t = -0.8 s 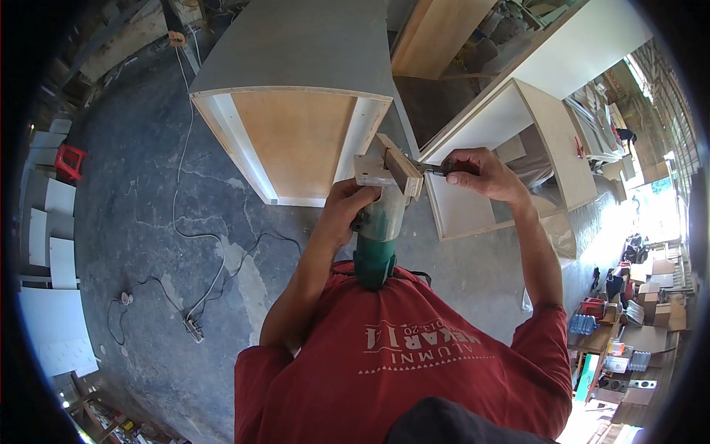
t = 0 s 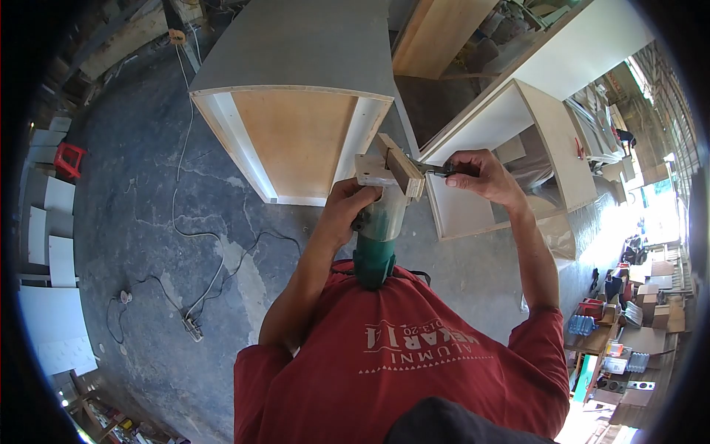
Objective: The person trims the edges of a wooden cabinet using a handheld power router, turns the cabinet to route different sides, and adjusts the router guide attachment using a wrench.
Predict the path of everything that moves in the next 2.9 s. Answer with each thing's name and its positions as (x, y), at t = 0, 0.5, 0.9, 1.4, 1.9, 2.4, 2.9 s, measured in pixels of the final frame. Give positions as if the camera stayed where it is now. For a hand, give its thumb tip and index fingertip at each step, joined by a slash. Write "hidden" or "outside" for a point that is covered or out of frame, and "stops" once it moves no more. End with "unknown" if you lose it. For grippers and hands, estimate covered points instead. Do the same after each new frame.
green handheld router with wooden guide: (380, 215) (380, 212) (380, 210) (383, 213) (384, 220) (392, 221) (413, 194)
thin metal wrench: (436, 170) (435, 167) (435, 165) (438, 168) (436, 173) (441, 179) (483, 153)
left hand: (376, 189)/(385, 185) (375, 185)/(384, 182) (376, 184)/(385, 181) (377, 187)/(387, 184) (379, 190)/(387, 177) (388, 225)/(386, 175) (411, 179)/(404, 141)
right hand: (444, 182)/(454, 183) (443, 180)/(453, 179) (444, 177)/(449, 177) (449, 166)/(447, 162) (442, 165)/(465, 172) (452, 173)/(472, 183) (417, 222)/(408, 225)

